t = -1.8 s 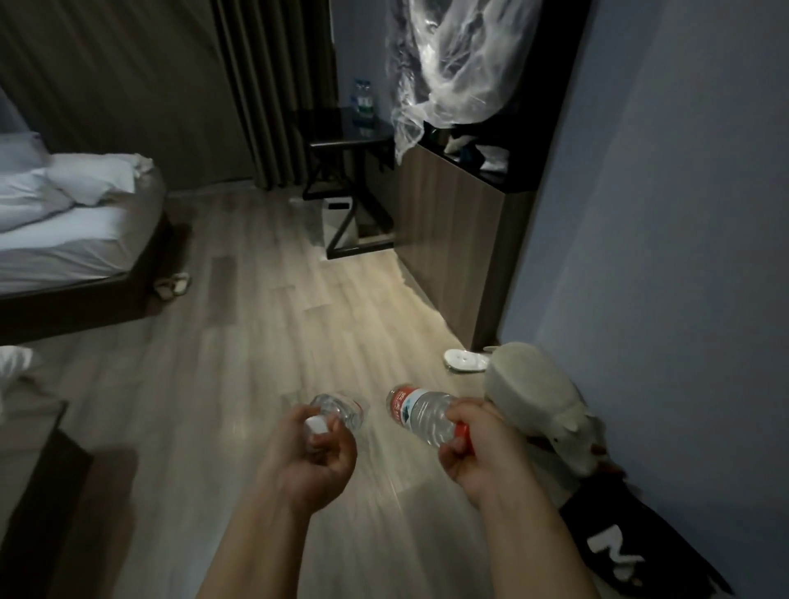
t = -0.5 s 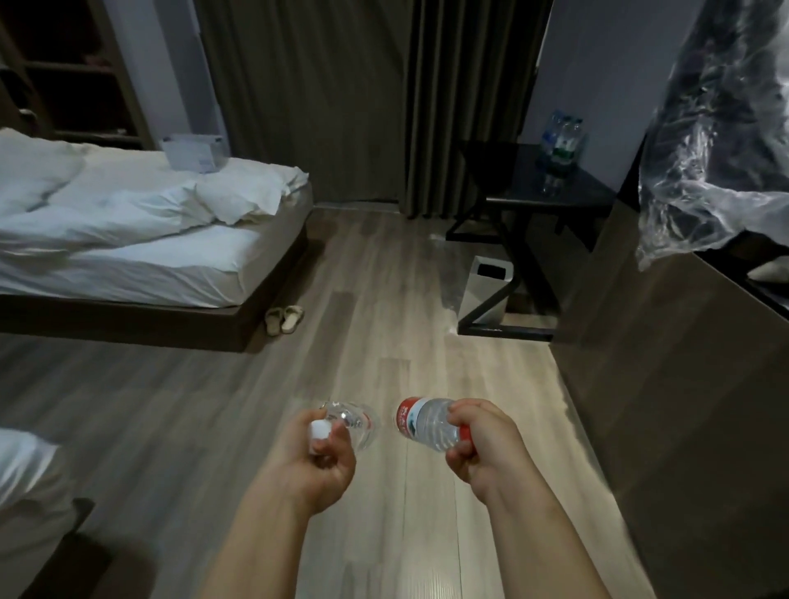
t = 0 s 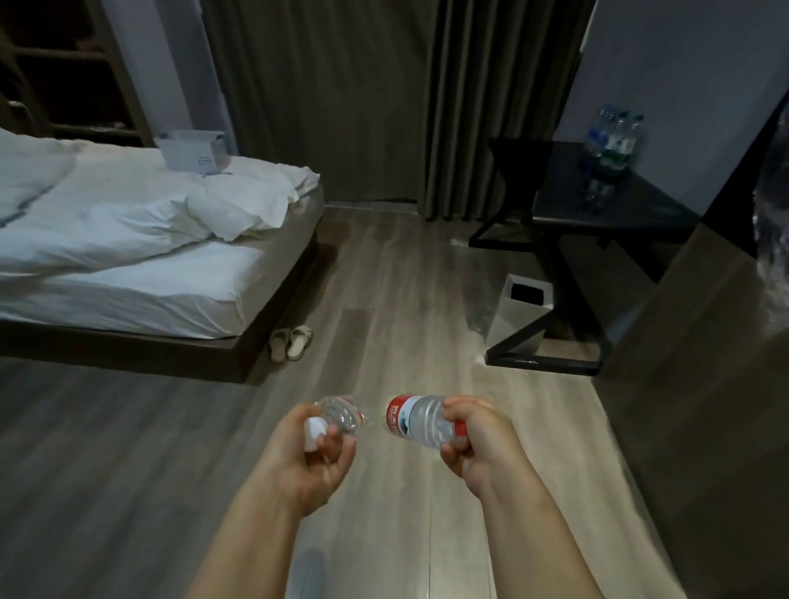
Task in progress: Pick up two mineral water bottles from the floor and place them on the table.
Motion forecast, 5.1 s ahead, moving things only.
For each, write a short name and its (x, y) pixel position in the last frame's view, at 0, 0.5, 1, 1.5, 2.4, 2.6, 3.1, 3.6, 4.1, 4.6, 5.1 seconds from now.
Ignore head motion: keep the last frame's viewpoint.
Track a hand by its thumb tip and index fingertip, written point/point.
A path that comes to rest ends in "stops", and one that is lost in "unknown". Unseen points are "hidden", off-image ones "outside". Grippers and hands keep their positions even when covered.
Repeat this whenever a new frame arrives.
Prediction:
white-capped water bottle: (335, 417) (386, 289) (407, 240) (407, 207) (431, 157) (444, 152) (494, 148) (564, 160) (604, 168) (615, 177) (624, 178)
red-capped water bottle: (422, 420) (457, 274) (452, 226) (438, 187) (455, 137) (463, 136) (507, 131) (575, 135) (606, 149) (615, 155) (622, 158)
left hand: (331, 405)/(346, 416) (397, 248)/(406, 256) (411, 197)/(415, 200) (406, 162)/(411, 169) (430, 122)/(433, 129) (439, 115)/(442, 122) (483, 110)/(482, 113) (553, 115)/(552, 123) (592, 119)/(588, 122) (605, 126)/(599, 130) (626, 119)/(618, 123)
right hand: (444, 416)/(441, 400) (474, 258)/(475, 245) (462, 207)/(463, 198) (444, 168)/(442, 161) (458, 122)/(457, 117) (464, 120)/(463, 114) (504, 116)/(501, 111) (571, 118)/(568, 114) (606, 127)/(603, 123) (619, 128)/(616, 127) (628, 128)/(632, 126)

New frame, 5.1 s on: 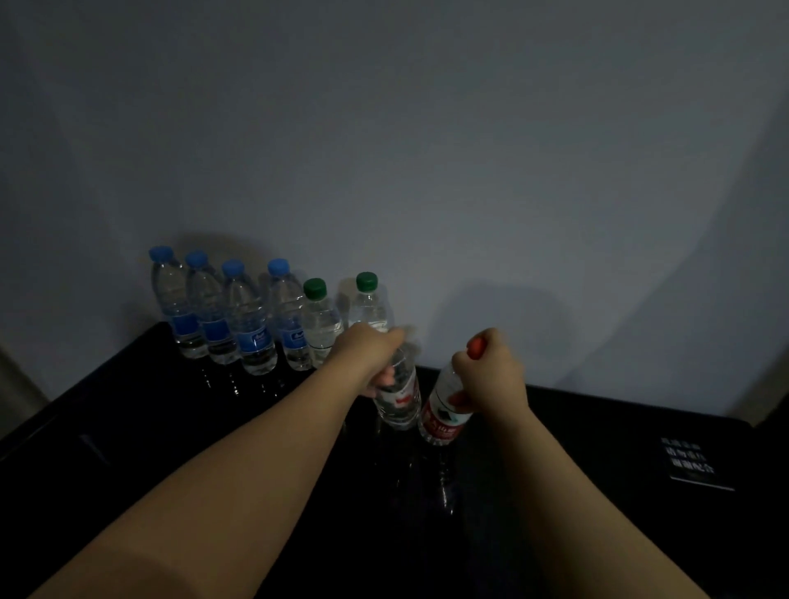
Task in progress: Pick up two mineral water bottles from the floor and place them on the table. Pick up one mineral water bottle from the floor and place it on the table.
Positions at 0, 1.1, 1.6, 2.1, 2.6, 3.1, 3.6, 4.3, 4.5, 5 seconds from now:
white-capped water bottle: (397, 385) (403, 370) (407, 363) (407, 363) (407, 363) hidden hidden hidden hidden hidden
left hand: (402, 326)/(393, 347) (417, 333)/(400, 319) (416, 416)/(412, 391) (506, 587)/(512, 559) outside unknown
right hand: (459, 355)/(467, 346) (431, 352)/(448, 333) (452, 441)/(471, 427) outside/(560, 576) outside unknown

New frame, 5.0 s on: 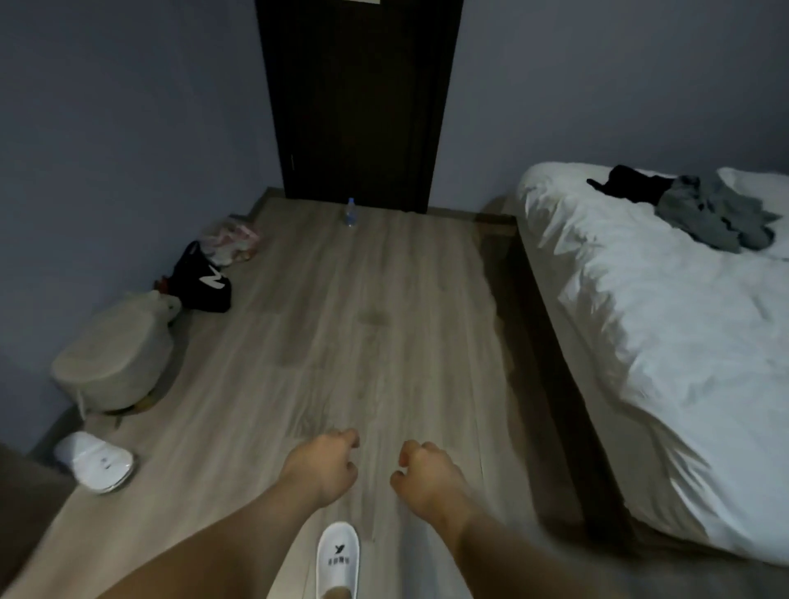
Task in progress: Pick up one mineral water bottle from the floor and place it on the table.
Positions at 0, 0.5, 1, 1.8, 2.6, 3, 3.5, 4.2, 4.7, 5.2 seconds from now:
small blue-capped water bottle: (350, 214) (350, 214) (350, 214) (350, 214) (350, 214) (350, 214) (350, 214) (351, 213) (350, 208) (334, 173)
left hand: (352, 458)/(357, 437) (360, 291)/(362, 289) (382, 204)/(382, 206) (364, 143)/(365, 147) (363, 124)/(358, 128) (346, 124)/(344, 128) (342, 153)/(340, 157) (350, 204)/(349, 207) (352, 201)/(351, 204) (332, 166)/(330, 170)
right hand: (395, 469)/(402, 457) (384, 296)/(388, 300) (399, 204)/(402, 209) (377, 144)/(379, 150) (375, 124)/(375, 128) (358, 123)/(358, 128) (351, 155)/(352, 160) (351, 203)/(348, 203) (349, 198)/(345, 197) (331, 159)/(330, 161)

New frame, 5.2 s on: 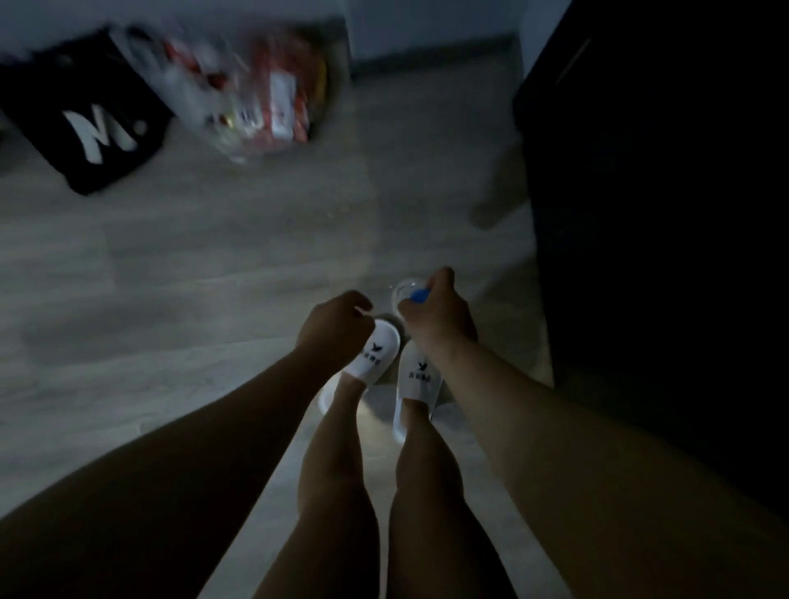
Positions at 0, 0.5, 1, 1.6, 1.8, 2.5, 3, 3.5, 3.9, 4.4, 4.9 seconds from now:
small blue-capped water bottle: (412, 299) (43, 88) hidden hidden hidden hidden hidden hidden hidden hidden hidden
left hand: (369, 312)/(370, 301) (73, 207)/(97, 188) unknown
right hand: (405, 295)/(428, 278) outside unknown

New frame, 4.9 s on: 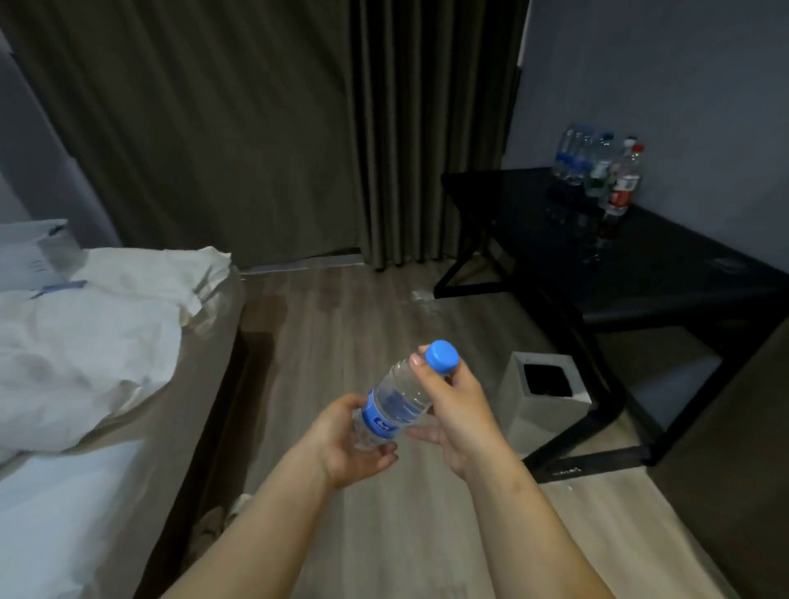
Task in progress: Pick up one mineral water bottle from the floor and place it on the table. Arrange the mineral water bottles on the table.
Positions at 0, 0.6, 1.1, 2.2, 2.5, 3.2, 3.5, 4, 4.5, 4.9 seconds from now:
small blue-capped water bottle: (398, 399) (470, 268) (498, 220) (608, 214) (625, 209) (626, 199) stops
left hand: (376, 402)/(393, 414) (450, 245)/(455, 246) (477, 201)/(478, 200) (588, 183)/(588, 186) (601, 186)/(601, 185) (587, 175)/(588, 175) (563, 172)/(565, 172) (524, 157)/(528, 159) (504, 146)/(509, 148) (518, 138)/(522, 140)
right hand: (408, 354)/(411, 348) (468, 233)/(472, 232) (497, 184)/(502, 179) (610, 179)/(615, 177) (623, 176)/(631, 175) (599, 181)/(617, 187) (575, 175)/(587, 174) (529, 158)/(540, 160) (510, 140)/(518, 142) (528, 132)/(534, 133)

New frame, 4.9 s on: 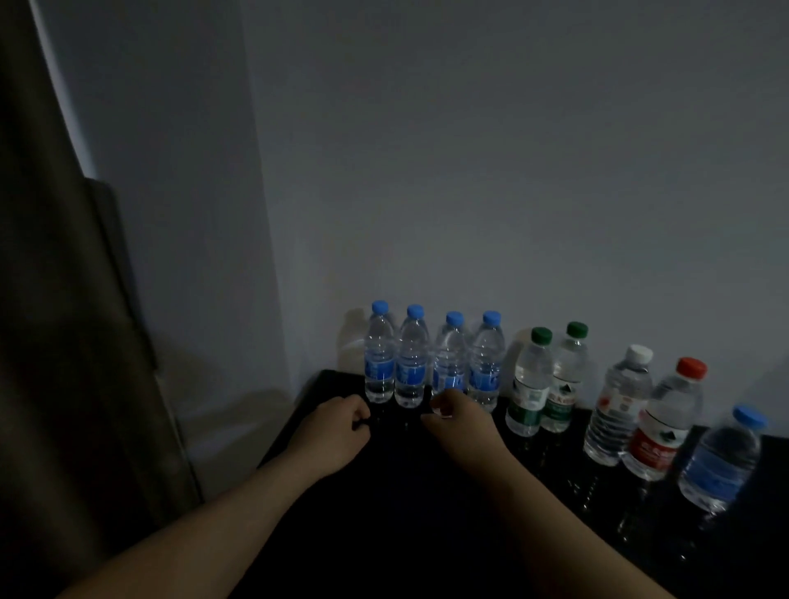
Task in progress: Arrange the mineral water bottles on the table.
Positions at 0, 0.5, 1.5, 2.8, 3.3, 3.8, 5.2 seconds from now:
tall blue-capped water bottle: (380, 354) (380, 354) (377, 355) (365, 357) stops
tall blue-capped water bottle: (412, 358) (412, 358) (408, 358) (409, 355) (402, 353) (392, 353) (394, 357)
left hand: (365, 422)/(368, 413) (372, 337)/(373, 329) (383, 316)/(382, 310) (377, 320)/(364, 316) (376, 321)/(367, 314) (375, 324)/(370, 315) (383, 304)/(390, 285)
right hand: (426, 412)/(428, 400) (426, 333)/(429, 325) (403, 324)/(408, 318) (407, 321)/(411, 318) (393, 320)/(403, 317) (384, 326)/(390, 319) (434, 302)/(432, 294)

